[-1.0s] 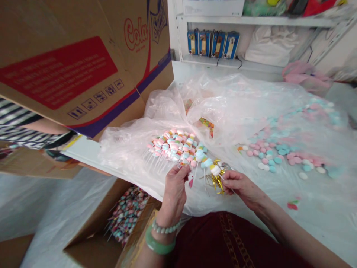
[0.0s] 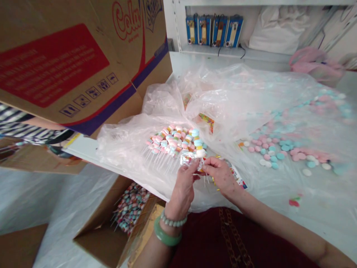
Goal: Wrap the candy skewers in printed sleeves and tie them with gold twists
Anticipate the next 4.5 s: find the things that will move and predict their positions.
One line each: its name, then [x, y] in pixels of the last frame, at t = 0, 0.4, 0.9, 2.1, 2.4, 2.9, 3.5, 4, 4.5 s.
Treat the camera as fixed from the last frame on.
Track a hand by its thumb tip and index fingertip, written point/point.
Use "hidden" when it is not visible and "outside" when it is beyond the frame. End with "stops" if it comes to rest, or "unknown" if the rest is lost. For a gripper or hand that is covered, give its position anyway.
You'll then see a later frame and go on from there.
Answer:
blue and white candy skewer: [197, 144] [199, 145] [207, 153] [198, 171] [197, 170] [195, 169] [195, 169] [187, 169] [188, 168]
clear printed candy sleeve: [190, 160] [196, 167] [181, 161] [186, 163] [188, 162] [185, 160] [188, 164] [178, 163] [179, 164]
left hand: [198, 158]/[199, 161] [197, 159]/[198, 163] [174, 155]/[175, 154] [185, 159]/[189, 157] [188, 160]/[191, 157] [184, 158]/[188, 155] [188, 160]/[192, 159] [174, 153]/[179, 151] [177, 153]/[181, 157]
right hand: [202, 167]/[204, 171] [201, 169]/[205, 173] [223, 171]/[224, 177] [217, 187]/[220, 185] [212, 186]/[216, 186] [214, 179]/[212, 185] [208, 182]/[212, 183] [204, 181]/[205, 183] [204, 179]/[205, 181]

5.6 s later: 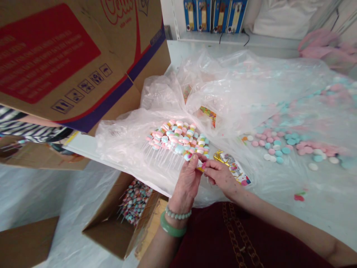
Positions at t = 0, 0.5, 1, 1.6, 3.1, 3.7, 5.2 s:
blue and white candy skewer: [192, 159] [192, 157] [194, 161] [200, 155] [211, 168] [211, 160] [185, 201]
clear printed candy sleeve: [194, 161] [194, 159] [194, 162] [200, 157] [210, 170] [211, 162] [185, 200]
gold twist tie: hidden hidden hidden hidden [209, 182] [204, 171] [193, 181]
left hand: [196, 156]/[200, 158] [212, 165]/[209, 171] [206, 160]/[209, 160] [209, 168]/[211, 182] [209, 185]/[208, 192] [214, 176]/[208, 184] [186, 188]/[198, 195]
right hand: [205, 170]/[205, 174] [212, 169]/[202, 166] [205, 177]/[201, 174] [207, 165]/[205, 156] [210, 187]/[210, 187] [210, 173]/[202, 172] [196, 185]/[202, 188]

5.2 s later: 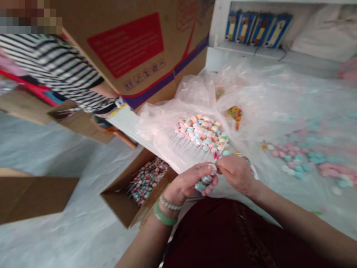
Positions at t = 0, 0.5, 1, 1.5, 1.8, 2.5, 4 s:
blue and white candy skewer: [206, 179] [155, 188] hidden hidden hidden hidden hidden
clear printed candy sleeve: [206, 179] [156, 188] hidden hidden hidden hidden hidden
gold twist tie: [215, 165] [164, 185] hidden hidden hidden hidden hidden
clear printed candy sleeve: hidden hidden [251, 177] [260, 178] [255, 179] [234, 158] [231, 168]
left hand: [212, 167]/[218, 178] [171, 191]/[171, 187] unknown
right hand: [217, 170]/[221, 174] [239, 172]/[239, 178] [264, 175]/[260, 177] [269, 172]/[269, 173] [265, 173]/[263, 175] [269, 206]/[265, 209] [254, 177]/[251, 182]

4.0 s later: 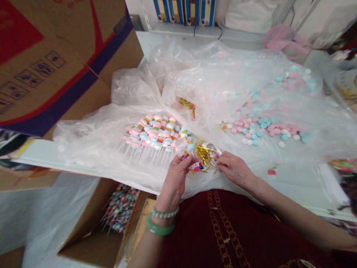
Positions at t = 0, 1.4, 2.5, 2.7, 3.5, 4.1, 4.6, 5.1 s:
clear printed candy sleeve: [193, 165] [164, 164] [163, 154] [162, 155] [168, 156] stops
blue, white and pink candy skewer: hidden [180, 144] [188, 157] [186, 159] [188, 158] stops
left hand: [193, 156]/[193, 154] [162, 156]/[163, 155] [152, 151]/[155, 153] [153, 150]/[156, 150] [160, 155]/[165, 149] [161, 154]/[164, 152] stops
right hand: [219, 163]/[217, 169] [187, 153]/[185, 150] [208, 168]/[207, 173] [209, 171]/[206, 175] [207, 168]/[207, 171] [210, 167]/[208, 170] [209, 167]/[208, 170] [212, 172]/[205, 172]

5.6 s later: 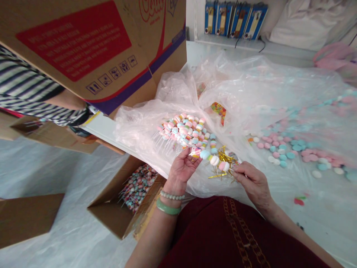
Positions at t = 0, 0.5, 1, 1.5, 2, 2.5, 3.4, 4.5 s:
clear printed candy sleeve: [194, 153] [194, 153] [194, 153] [196, 151] [197, 156] [202, 152] [201, 154] [196, 153]
blue, white and pink candy skewer: [214, 160] [215, 160] [215, 160] [215, 158] [212, 166] [215, 158] [209, 159] [204, 158]
left hand: [190, 149]/[193, 145] [189, 150]/[194, 146] [188, 150]/[193, 147] [190, 150]/[192, 148] [192, 149]/[195, 146] [199, 150]/[202, 150] [204, 150]/[205, 157] [192, 146]/[198, 146]
right hand: [235, 173]/[232, 174] [235, 172]/[233, 174] [234, 172]/[231, 174] [236, 174]/[230, 172] [233, 174]/[229, 177] [229, 171]/[230, 173] [221, 172]/[223, 176] [216, 169]/[218, 171]

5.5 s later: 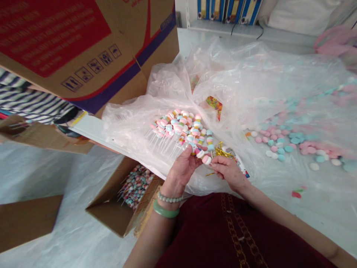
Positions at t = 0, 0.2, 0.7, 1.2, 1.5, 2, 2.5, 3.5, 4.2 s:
left hand: [192, 144]/[200, 146] [187, 143]/[196, 144] [185, 143]/[195, 145] [187, 143]/[198, 148] [187, 143]/[193, 143] [183, 140]/[191, 139] [189, 141]/[197, 142] [187, 144]/[190, 141] [189, 142]/[194, 144]
right hand: [211, 165]/[212, 170] [210, 167]/[212, 171] [211, 169]/[215, 170] [208, 171]/[212, 171] [206, 171]/[207, 174] [209, 167]/[207, 172] [212, 165]/[209, 170] [208, 167]/[208, 167] [208, 164]/[209, 168]

